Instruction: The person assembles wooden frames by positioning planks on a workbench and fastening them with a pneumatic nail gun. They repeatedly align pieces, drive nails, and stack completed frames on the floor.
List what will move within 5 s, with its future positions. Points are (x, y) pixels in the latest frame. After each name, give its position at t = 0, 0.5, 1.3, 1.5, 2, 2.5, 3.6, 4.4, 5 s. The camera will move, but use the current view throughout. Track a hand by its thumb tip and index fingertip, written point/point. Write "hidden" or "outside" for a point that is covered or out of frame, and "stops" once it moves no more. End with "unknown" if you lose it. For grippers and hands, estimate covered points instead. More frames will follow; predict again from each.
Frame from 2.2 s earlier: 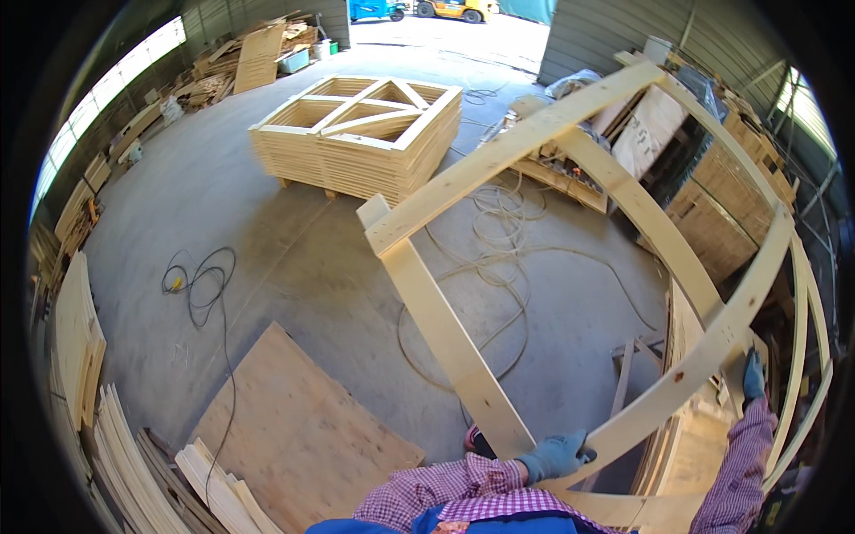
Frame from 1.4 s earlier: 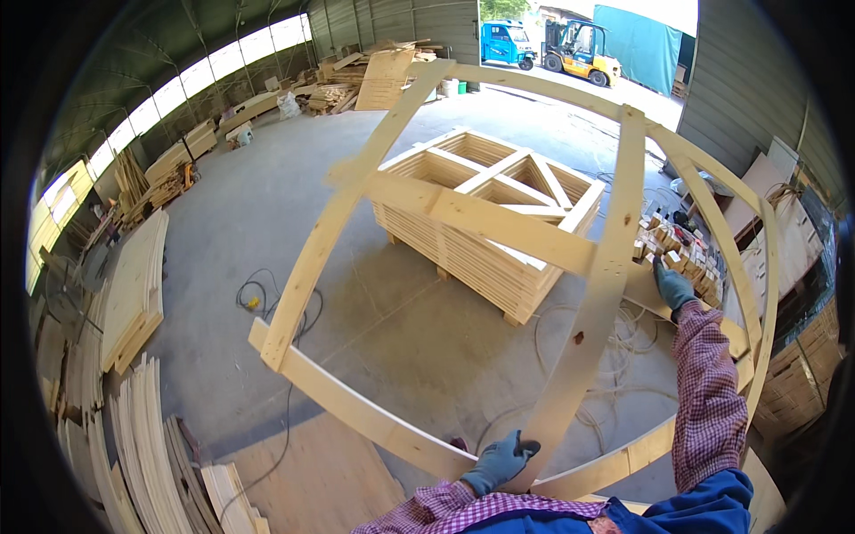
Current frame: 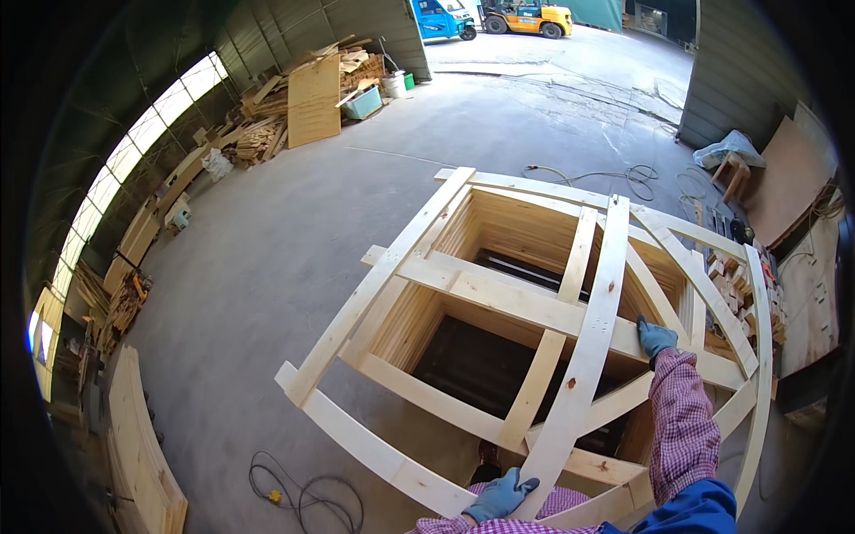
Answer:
braced wooden frame: (568, 324) (558, 310) (572, 316) (573, 313) (597, 336) (594, 333) (597, 324) (566, 314) (573, 310)
left hand: (536, 480)/(518, 478) (527, 437)/(510, 440) (502, 422)/(493, 426) (503, 420)/(497, 421) (499, 405)/(494, 404) (503, 400)/(495, 401) (500, 405)/(494, 404) (446, 438)/(463, 421) (441, 434)/(457, 417)
right hand: (639, 318)/(644, 331) (620, 298)/(626, 313) (608, 299)/(615, 297) (639, 359)/(649, 349) (623, 485)/(612, 498) (620, 478)/(607, 498) (614, 479)/(607, 501) (625, 483)/(617, 495) (615, 479)/(611, 490)

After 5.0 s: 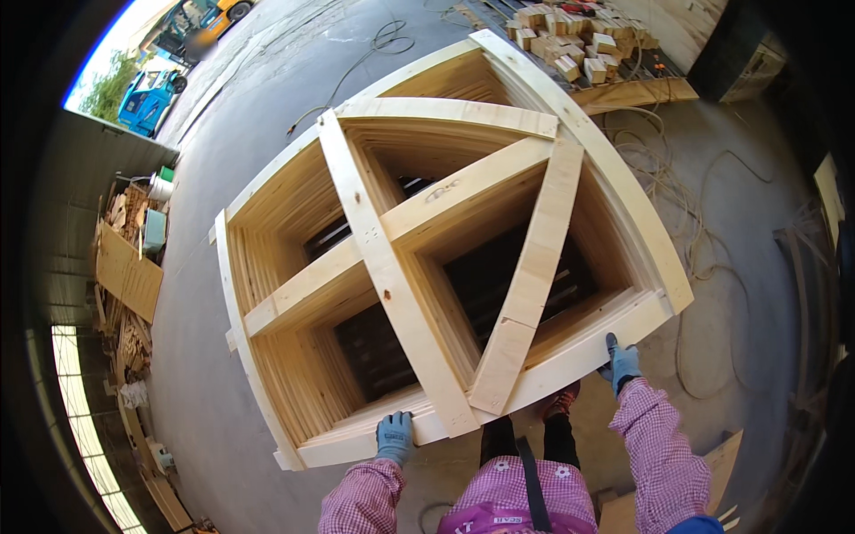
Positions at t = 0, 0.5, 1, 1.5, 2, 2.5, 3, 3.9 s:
braced wooden frame: (401, 227) (441, 215) (477, 209) stops
left hand: (416, 438)/(411, 415) (453, 433)/(435, 410) (619, 448)/(622, 418) (597, 326)/(594, 292) (595, 327)/(600, 285) (593, 326)/(601, 285) (605, 334)/(641, 305) (593, 347)/(614, 328)
right hand: (610, 332)/(618, 338) (610, 424)/(607, 418) (660, 504)/(651, 498) (638, 490)/(627, 481) (624, 474)/(614, 458) stops

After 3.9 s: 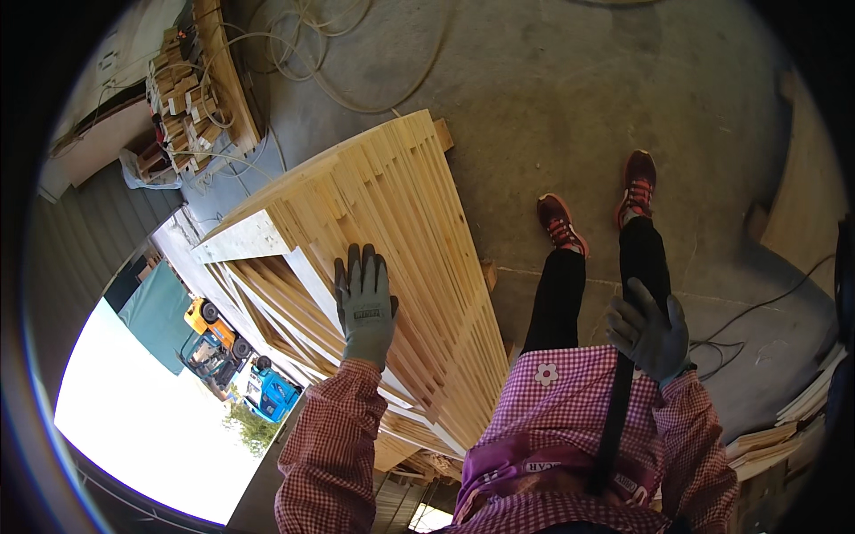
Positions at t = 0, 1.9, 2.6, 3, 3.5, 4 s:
left hand: (391, 297)/(376, 258) (413, 238)/(394, 215) (412, 217)/(400, 193) (424, 216)/(413, 190) (436, 220)/(422, 191) (439, 211)/(422, 186)

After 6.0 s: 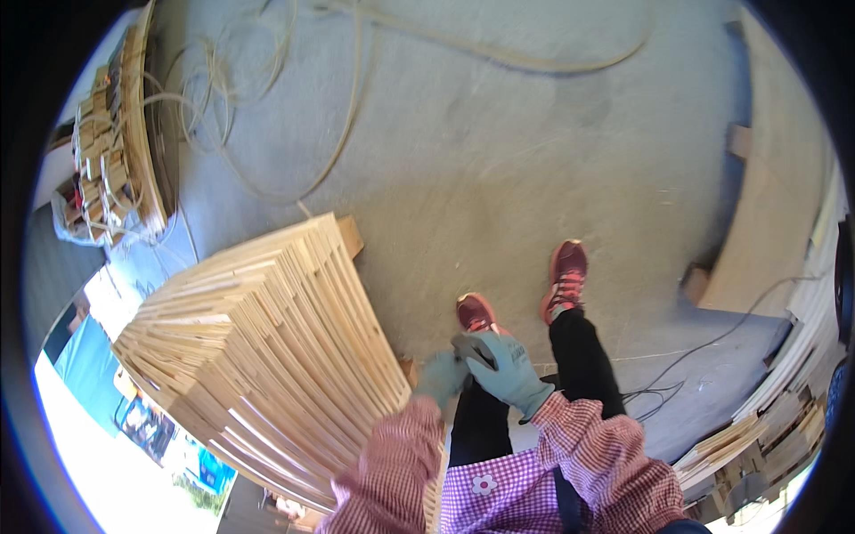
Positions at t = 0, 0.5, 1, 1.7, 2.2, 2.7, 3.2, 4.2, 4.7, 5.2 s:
left hand: (469, 358)/(461, 371) (434, 429)/(427, 446) (478, 292)/(453, 337) unknown
right hand: (466, 366)/(461, 347) (659, 453)/(654, 437) (828, 325)/(820, 305) (820, 187)/(815, 188) unknown

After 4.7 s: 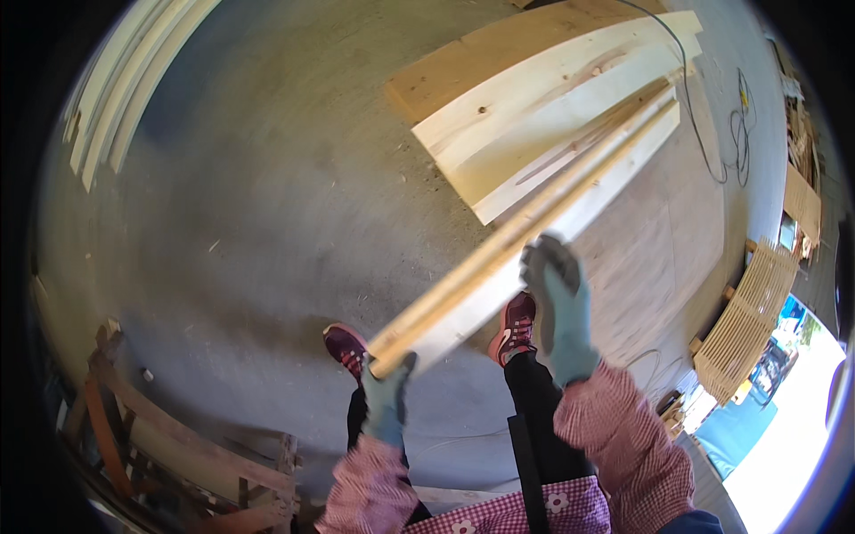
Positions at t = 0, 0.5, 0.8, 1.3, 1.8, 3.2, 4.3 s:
yellowish wooden plank: hidden (545, 133) (548, 131) (585, 124) (691, 295) outside outside
pale wooden plank: (534, 247) (603, 235) (608, 227) (609, 229) (668, 323) outside outside
pale wooden plank: (521, 227) (594, 218) (599, 214) (600, 219) (653, 313) outside outside
left hand: (409, 354)/(394, 338) (486, 387)/(461, 369) (501, 388)/(479, 375) (507, 381)/(489, 367) (603, 479)/(586, 448) outside/(613, 514) outside
right hand: (540, 264)/(545, 244) (495, 163)/(506, 154) (493, 141)/(496, 153) (512, 163)/(525, 177) (640, 431)/(636, 411) unknown

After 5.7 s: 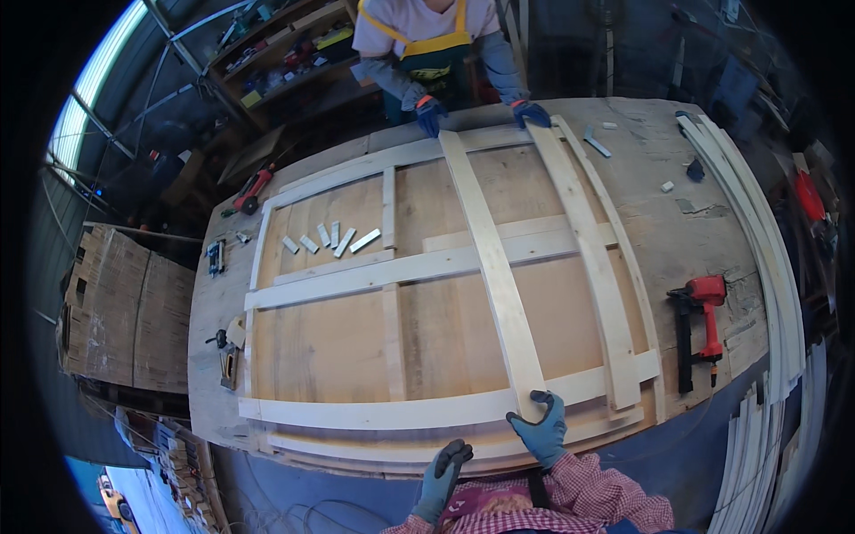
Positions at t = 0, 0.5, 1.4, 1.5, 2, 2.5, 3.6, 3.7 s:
yellowish wooden plank: (497, 274) (374, 304) (256, 335) (248, 338) (262, 314) (250, 316) (265, 316) (265, 316)
pale wooden plank: (497, 276) (409, 284) stops
long white wooden board: (454, 410) (454, 410) (454, 410) (454, 410) (415, 438) (454, 432) (474, 435) (477, 434)
left hand: (461, 456)/(461, 443) (398, 460)/(404, 444) (276, 443)/(281, 440) (272, 438)/(276, 436) (260, 426)/(259, 425) (288, 431)/(271, 418) (350, 450)/(347, 416) (352, 450)/(348, 416)
right hand: (510, 418)/(538, 398) (401, 441)/(428, 421) (398, 436)/(405, 412) (419, 440)/(427, 418) (441, 455)/(451, 437) (497, 452)/(508, 426) (505, 427)/(517, 407) (509, 425)/(520, 406)

